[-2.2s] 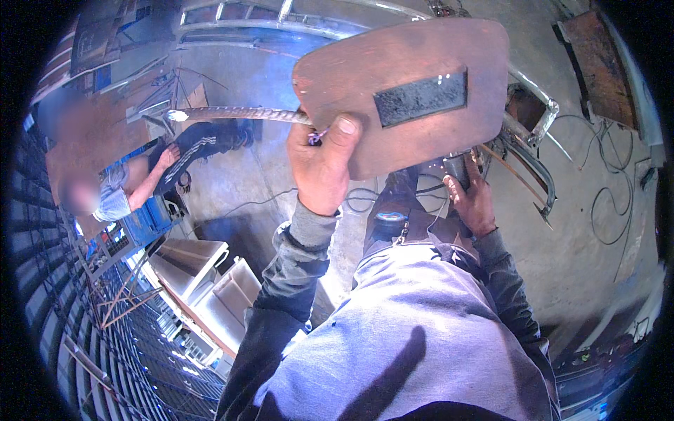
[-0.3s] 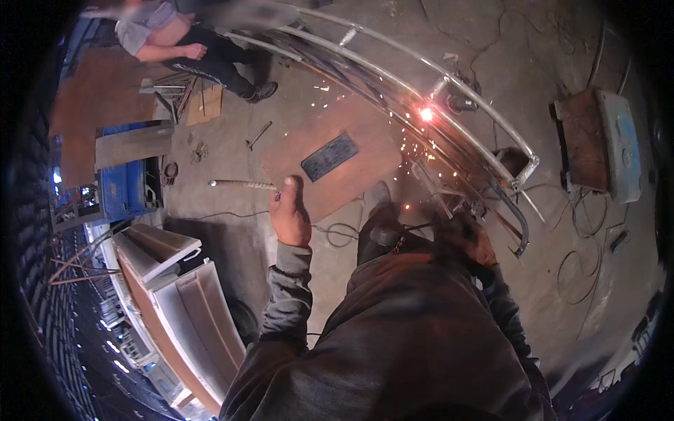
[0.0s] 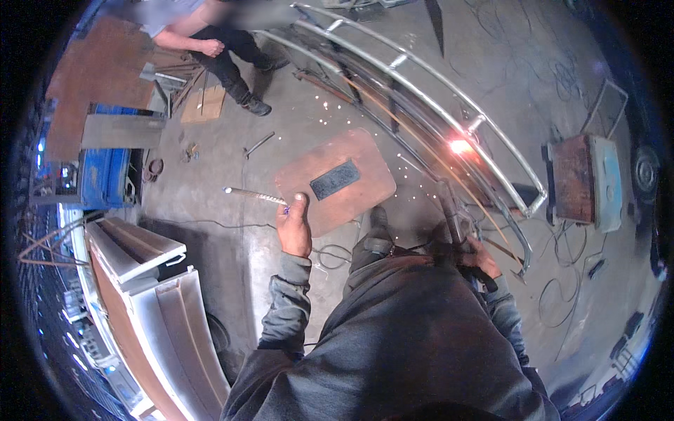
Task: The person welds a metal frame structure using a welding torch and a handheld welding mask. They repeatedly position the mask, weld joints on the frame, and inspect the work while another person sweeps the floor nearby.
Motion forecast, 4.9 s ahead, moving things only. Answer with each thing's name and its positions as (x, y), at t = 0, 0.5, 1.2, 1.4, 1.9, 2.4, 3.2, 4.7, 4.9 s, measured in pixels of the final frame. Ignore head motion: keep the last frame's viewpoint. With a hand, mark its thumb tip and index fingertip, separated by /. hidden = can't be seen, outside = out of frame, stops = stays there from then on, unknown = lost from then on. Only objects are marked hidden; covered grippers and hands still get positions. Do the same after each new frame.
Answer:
brown handheld welding mask: (335, 181) (285, 213) (300, 233) (298, 205) (270, 158) (273, 122) (268, 18) (369, 18) (396, 9)
welding torch (electrode holder): (455, 226) (419, 221) (424, 204) (434, 209) (389, 149) (387, 118) (399, 94) (360, 149) (367, 140)
ribbed steel rebar rod: (260, 197) (229, 232) (247, 239) (247, 204) (237, 149) (245, 114) (236, 26) outside outside
left hand: (299, 196)/(300, 187) (262, 227)/(263, 221) (278, 244)/(276, 239) (279, 215)/(277, 212) (253, 163)/(253, 162) (257, 126)/(256, 123) (255, 23)/(256, 26) outside/(355, 2) outside
right hand: (462, 259)/(456, 239) (427, 244)/(424, 233) (433, 227)/(422, 218) (436, 219)/(434, 205) (389, 167)/(392, 161) (381, 139)/(384, 135) (392, 109)/(394, 109) (346, 144)/(360, 154) (353, 133)/(365, 148)

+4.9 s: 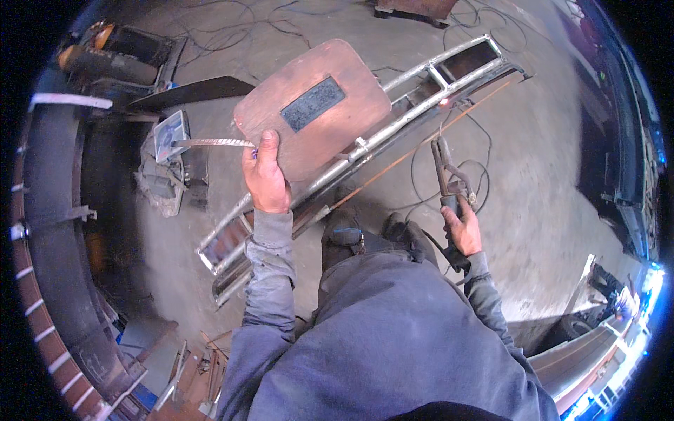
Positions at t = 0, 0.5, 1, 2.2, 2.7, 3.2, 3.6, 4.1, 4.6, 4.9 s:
brown handheld welding mask: (313, 107) (304, 91) (317, 85) (356, 77) (370, 83) (371, 83) (371, 83) (337, 68) (328, 67) (366, 77)
welding torch (electrode holder): (449, 195) (428, 179) (428, 180) (430, 214) (428, 216) (431, 218) (431, 219) (439, 185) (441, 179) (438, 216)
ribbed steel rebar rod: (219, 142) (216, 125) (244, 113) (286, 100) (300, 102) (302, 102) (303, 100) (273, 105) (266, 107) (295, 104)
left hand: (266, 133)/(267, 120) (261, 112)/(264, 105) (286, 104)/(286, 100) (331, 99)/(339, 93) (346, 105)/(352, 100) (348, 104)/(353, 97) (348, 102)/(356, 100) (321, 90)/(327, 90) (315, 89)/(320, 90) (342, 101)/(350, 97)
right hand: (445, 208)/(450, 198) (424, 195)/(435, 182) (419, 193)/(434, 183) (429, 184)/(434, 186) (432, 188)/(434, 190) (435, 188)/(438, 190) (437, 188)/(440, 189) (432, 190)/(441, 182) (434, 187)/(447, 177) (439, 193)/(449, 186)

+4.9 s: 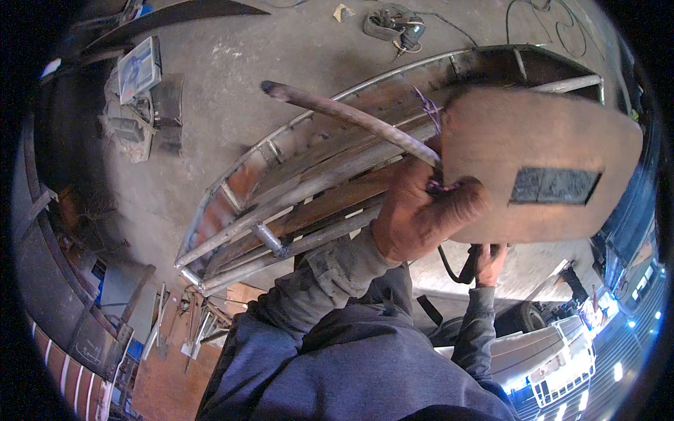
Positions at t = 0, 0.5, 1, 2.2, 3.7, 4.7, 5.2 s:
brown handheld welding mask: (540, 168) (542, 189) (541, 191) (478, 94) (528, 211) (390, 385) (388, 367)
welding torch (electrode holder): (472, 259) (469, 267) (469, 266) (495, 223) (498, 246) (530, 224) (523, 267)
ribbed steel rebar rod: (358, 118) (377, 127) (380, 129) (297, 129) (415, 148) (318, 363) (313, 357)
left hand: (485, 199)/(476, 151) (490, 221)/(482, 159) (489, 222)/(483, 161) (426, 138)/(425, 121) (483, 227)/(482, 176) (372, 387)/(365, 368) (354, 369)/(344, 353)
right hand: (483, 236)/(493, 225) (482, 241)/(489, 231) (482, 238)/(486, 230) (488, 235)/(501, 222) (492, 246)/(504, 235) (508, 226)/(516, 209) (510, 290)/(519, 262)

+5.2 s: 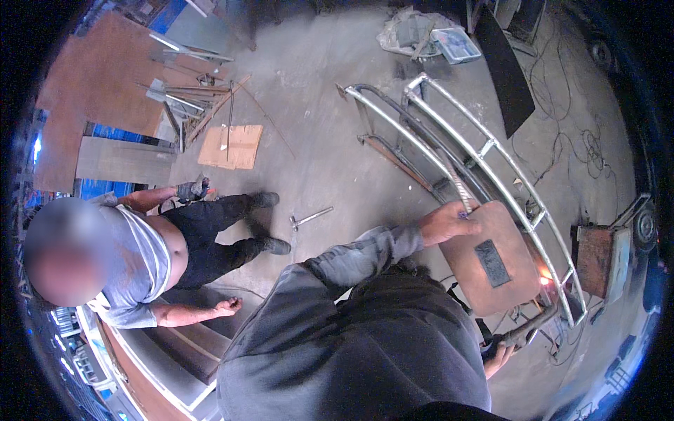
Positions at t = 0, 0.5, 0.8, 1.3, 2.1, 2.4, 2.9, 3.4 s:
brown handheld welding mask: (491, 260) (473, 298) (464, 325) (462, 346) (450, 333) (409, 281) (384, 313) (395, 315)
welding torch (electrode holder): (521, 333) (489, 350) (469, 359) (487, 300) (476, 279) (481, 299) (460, 291) (455, 284)
ribbed steel rebar rod: (461, 189) (431, 248) (436, 270) (468, 284) (500, 296) (500, 302) (479, 290) (491, 290)
left hand: (479, 229)/(485, 215) (454, 271)/(462, 256) (451, 298)/(459, 283) (466, 318)/(473, 305) (444, 307)/(450, 276) (392, 247)/(405, 243) (441, 295)/(441, 304) (455, 294)/(451, 298)
right hand: (503, 344)/(510, 338) (471, 308)/(480, 296) (471, 320)/(477, 309) (472, 338)/(482, 327) (461, 324)/(465, 315) (472, 317)/(470, 314) (457, 321)/(456, 314) (471, 312)/(466, 307)

